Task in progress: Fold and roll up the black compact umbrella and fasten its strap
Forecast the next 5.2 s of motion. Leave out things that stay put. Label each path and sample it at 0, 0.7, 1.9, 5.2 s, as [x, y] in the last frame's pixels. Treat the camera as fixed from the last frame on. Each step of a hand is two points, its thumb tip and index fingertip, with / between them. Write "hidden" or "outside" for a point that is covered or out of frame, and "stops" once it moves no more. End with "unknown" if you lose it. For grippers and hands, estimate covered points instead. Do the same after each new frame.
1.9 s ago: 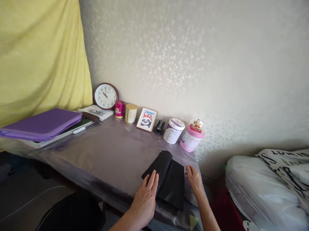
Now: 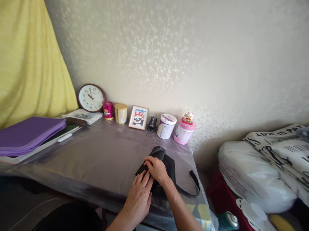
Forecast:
black compact umbrella: [154, 172] [156, 173] [155, 174] [156, 178]
left hand: [148, 194]/[155, 177] [142, 198]/[150, 172] [144, 201]/[145, 173] [161, 214]/[159, 217]
right hand: [148, 162]/[143, 161] [156, 147]/[153, 147] [155, 156]/[161, 150] [151, 161]/[156, 153]

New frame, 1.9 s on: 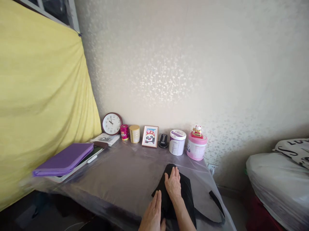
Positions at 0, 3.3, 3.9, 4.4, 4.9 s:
black compact umbrella: [170, 194] [170, 199] [173, 202] [176, 203] [174, 200]
left hand: [160, 225]/[159, 192] outside outside/[166, 228] outside/[167, 230] outside
right hand: [168, 174]/[174, 168] [164, 179]/[168, 170] [166, 182]/[174, 169] [170, 194]/[178, 177] [171, 188]/[182, 179]

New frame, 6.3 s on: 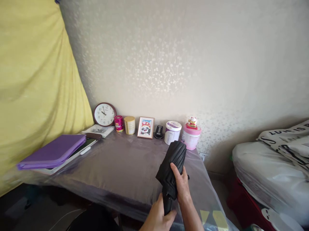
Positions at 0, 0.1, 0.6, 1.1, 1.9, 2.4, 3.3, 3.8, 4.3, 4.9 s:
black compact umbrella: [172, 173] [172, 169] [165, 162] [167, 164] [168, 168] [169, 169] [168, 169] [167, 171] [167, 172] [162, 175]
left hand: [177, 209]/[174, 199] [177, 205]/[176, 197] [173, 193]/[170, 179] [167, 192]/[160, 174] [170, 199]/[168, 177] [164, 202]/[158, 176] [162, 201]/[158, 176] [170, 199]/[165, 179] [163, 200]/[156, 170] [158, 195]/[157, 172]
right hand: [173, 164]/[174, 162] [175, 161]/[173, 159] [167, 156]/[167, 152] [165, 155]/[168, 153] [169, 156]/[166, 160] [165, 160]/[168, 159] [165, 161]/[166, 162] [167, 161]/[165, 162] [166, 164]/[166, 163] [165, 169]/[173, 164]

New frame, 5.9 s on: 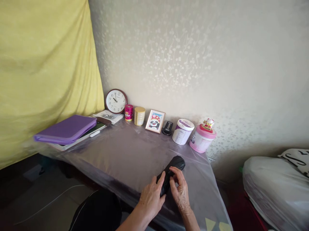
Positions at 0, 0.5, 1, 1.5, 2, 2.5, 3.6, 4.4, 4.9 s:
left hand: [162, 195]/[164, 172] [160, 194]/[165, 170] [160, 195]/[168, 175] [160, 198]/[168, 177] [161, 197]/[164, 175] [153, 203]/[159, 176] [153, 207]/[164, 180] [147, 201]/[160, 178] [149, 198]/[158, 177]
right hand: [172, 177]/[170, 170] [176, 180]/[175, 178] [178, 179]/[176, 178] [170, 171]/[166, 172] [168, 170]/[166, 170] [172, 170]/[170, 169] [169, 172]/[164, 166] [173, 173]/[170, 172] [201, 192]/[198, 188]

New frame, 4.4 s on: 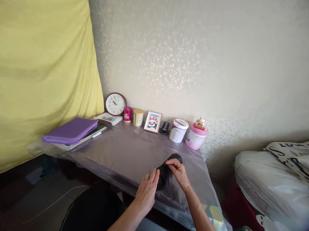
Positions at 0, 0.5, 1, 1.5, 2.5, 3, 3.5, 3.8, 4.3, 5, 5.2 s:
black compact umbrella: [165, 170] [167, 172] [162, 166] [164, 167] [173, 157] [172, 164] [169, 166] [174, 172] stops
left hand: [148, 190]/[159, 170] [150, 188]/[157, 170] [143, 180]/[151, 162] [151, 174]/[153, 162] [159, 174]/[154, 175] [159, 178]/[156, 178] [158, 181]/[163, 169] [156, 185]/[160, 169] [160, 188]/[164, 169] [163, 197]/[165, 172] [162, 198]/[166, 173]
right hand: [170, 165]/[167, 165] [194, 181]/[192, 178] [193, 183]/[189, 180] [194, 185]/[188, 181] unknown

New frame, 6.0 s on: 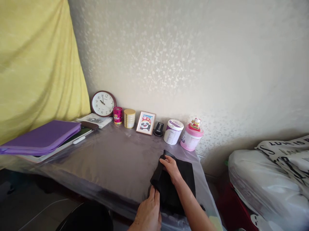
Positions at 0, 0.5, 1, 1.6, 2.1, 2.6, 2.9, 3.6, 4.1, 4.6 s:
left hand: [154, 214]/[159, 188] [163, 210]/[168, 187] [158, 207]/[164, 184] [157, 211]/[162, 183] [157, 214]/[162, 184] [155, 216]/[161, 184] [158, 217]/[160, 184] [159, 206]/[158, 185] [164, 199]/[165, 181] [164, 204]/[166, 181]
right hand: [160, 158]/[161, 155] [157, 162]/[155, 161] [159, 171]/[154, 172] [168, 153]/[166, 156] [193, 176]/[193, 175] [184, 173]/[181, 169] [169, 160]/[167, 158] [162, 161]/[160, 159] [158, 167]/[155, 167] [159, 170]/[155, 169]

